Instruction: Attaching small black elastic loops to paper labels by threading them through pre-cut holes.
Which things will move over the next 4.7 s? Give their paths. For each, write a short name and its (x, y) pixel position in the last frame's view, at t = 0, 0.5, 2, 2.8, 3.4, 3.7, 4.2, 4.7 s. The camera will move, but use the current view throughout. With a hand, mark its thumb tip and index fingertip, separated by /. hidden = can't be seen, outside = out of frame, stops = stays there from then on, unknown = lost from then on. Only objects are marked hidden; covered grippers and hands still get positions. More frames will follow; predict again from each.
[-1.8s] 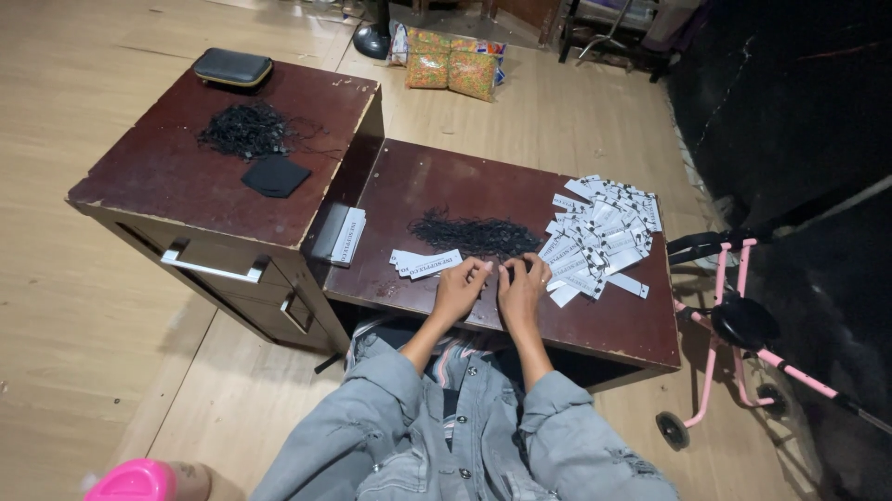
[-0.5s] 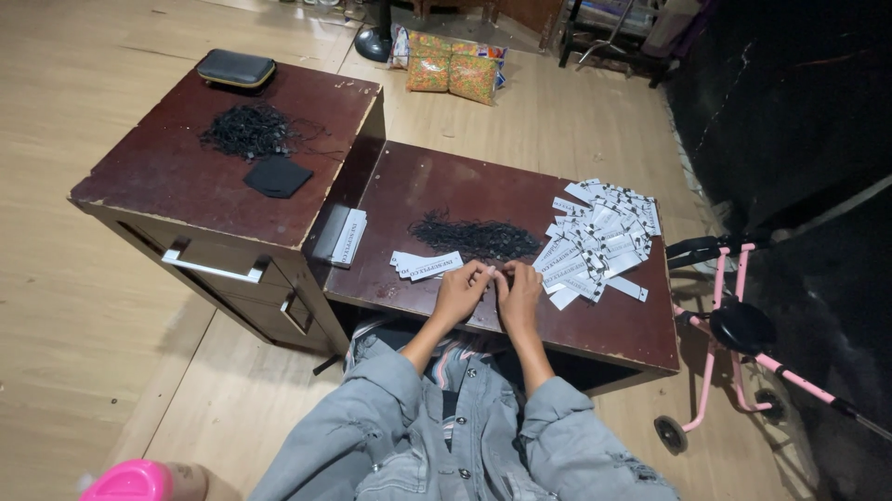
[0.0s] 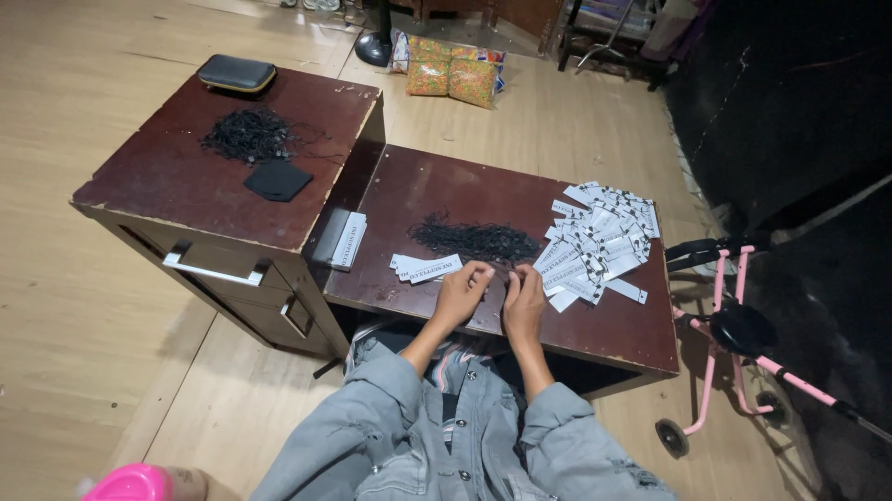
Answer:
left hand: (490, 273)/(490, 271) (497, 280)/(505, 279) (490, 273)/(491, 267) (489, 277)/(490, 253) (492, 282)/(492, 253) (489, 275)/(489, 254) (480, 269)/(482, 254) (489, 274)/(491, 262)
right hand: (513, 274)/(518, 267) (506, 277)/(514, 267) (503, 275)/(506, 272) (492, 280)/(491, 270) (499, 285)/(489, 268) (491, 282)/(490, 276) (517, 272)/(515, 269) (517, 271)/(518, 267)

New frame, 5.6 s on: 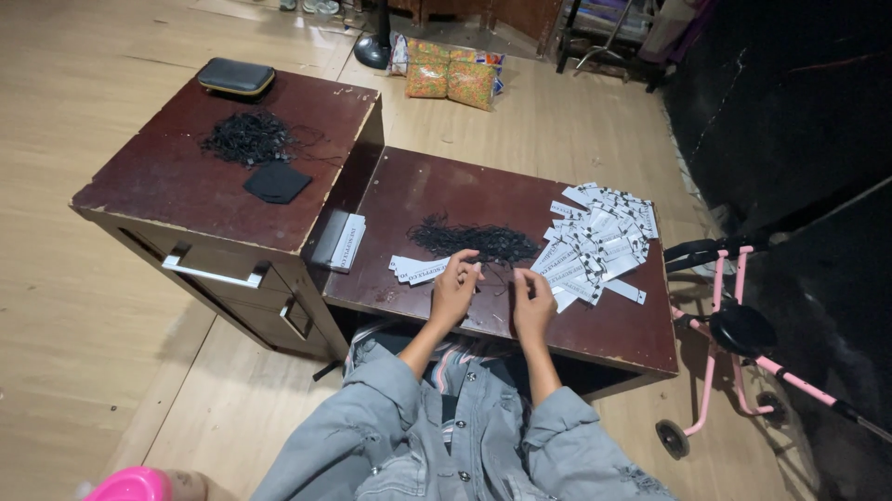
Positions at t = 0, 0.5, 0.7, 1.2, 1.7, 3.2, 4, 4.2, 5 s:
white paper label: (429, 270) (429, 270) (429, 270) (429, 270) (447, 266) (490, 274) stops
left hand: (476, 266)/(476, 255) (474, 265)/(475, 255) (473, 264)/(473, 255) (476, 265)/(476, 256) (457, 276)/(448, 261) (499, 268)/(508, 262) (507, 280)/(513, 271) (501, 273)/(509, 270) (498, 274)/(504, 277)
right hand: (518, 272)/(519, 270) (553, 275)/(556, 281) (557, 278)/(561, 285) (544, 272)/(548, 275) (530, 271)/(532, 274) (512, 275)/(515, 267) (514, 276)/(519, 269) (511, 277)/(516, 268) (499, 279)/(503, 272)

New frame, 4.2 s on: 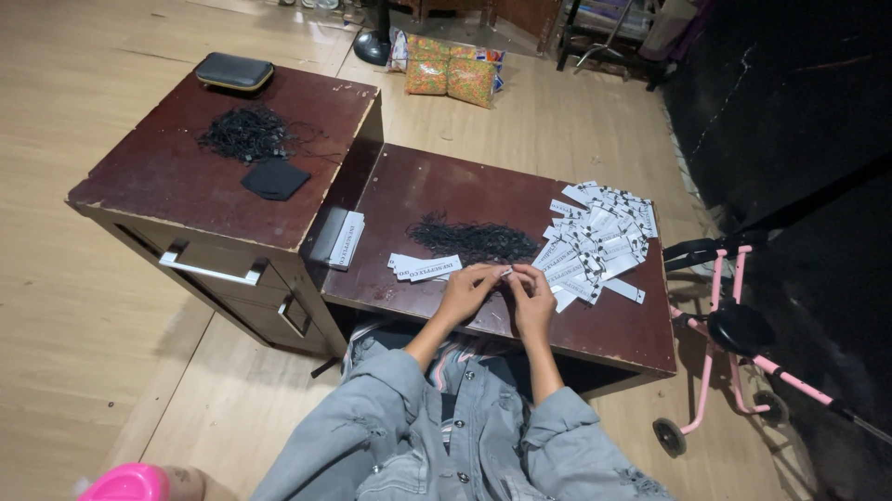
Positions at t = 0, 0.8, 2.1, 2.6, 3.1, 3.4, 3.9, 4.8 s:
white paper label: (495, 277) (489, 275) (488, 278) (489, 276) (486, 271) stops
left hand: (501, 271)/(509, 268) (498, 272)/(503, 275) (498, 276)/(494, 264) (501, 278)/(496, 260) (497, 272)/(498, 263) (490, 267)/(491, 258) stops
right hand: (511, 276)/(516, 267) (499, 277)/(503, 270) (507, 278)/(500, 272) (513, 275)/(512, 270) (542, 270)/(534, 269) (559, 271)/(550, 272) (550, 274)/(546, 272) (507, 278)/(508, 279)

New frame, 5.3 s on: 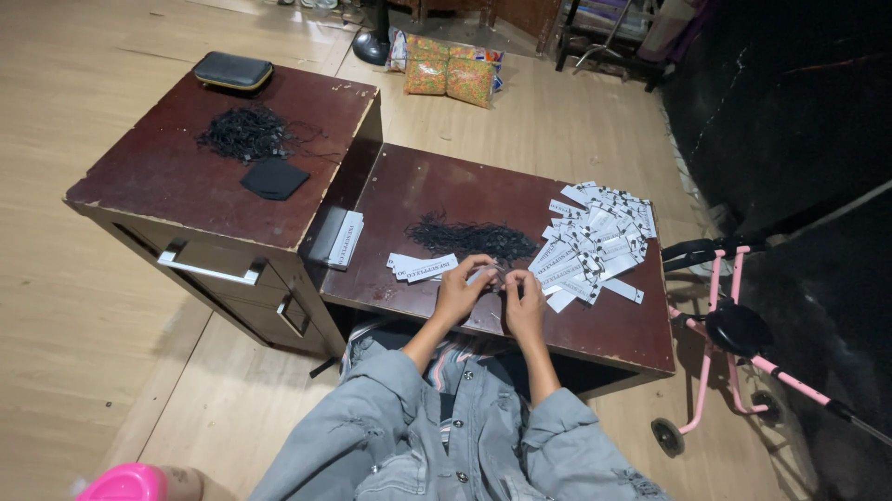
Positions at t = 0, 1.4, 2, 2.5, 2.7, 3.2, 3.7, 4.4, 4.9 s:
left hand: (492, 272)/(493, 260) (508, 287)/(513, 281) (495, 274)/(499, 268) (500, 279)/(506, 269) (498, 277)/(504, 269) (485, 265)/(488, 258) (481, 262)/(486, 258) (492, 272)/(498, 268) (492, 273)/(498, 266)
right hand: (509, 277)/(508, 279) (520, 272)/(523, 268) (518, 272)/(514, 269) (507, 276)/(507, 274) (528, 270)/(519, 272) (534, 274)/(526, 273) (502, 279)/(505, 272) stops

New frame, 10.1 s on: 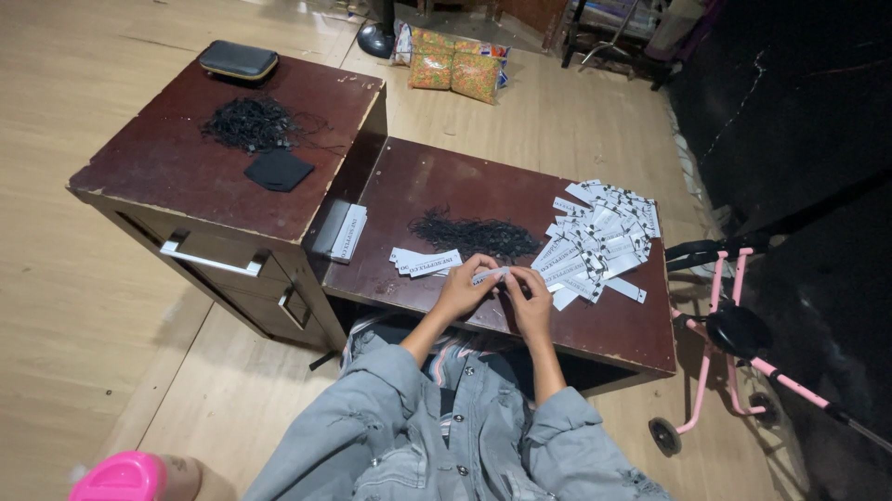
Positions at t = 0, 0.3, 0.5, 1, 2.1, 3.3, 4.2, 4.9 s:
left hand: (501, 278)/(500, 269) (501, 278)/(504, 270) (499, 274)/(501, 268) (488, 265)/(490, 259) (496, 273)/(502, 263) (499, 274)/(503, 255) (494, 270)/(500, 259) (496, 280)/(511, 275)
right hand: (506, 274)/(507, 268) (513, 273)/(514, 268) (531, 270)/(529, 269) (540, 268)/(537, 268) (499, 280)/(500, 282) (511, 274)/(509, 275) (504, 280)/(502, 283) (512, 278)/(511, 282)

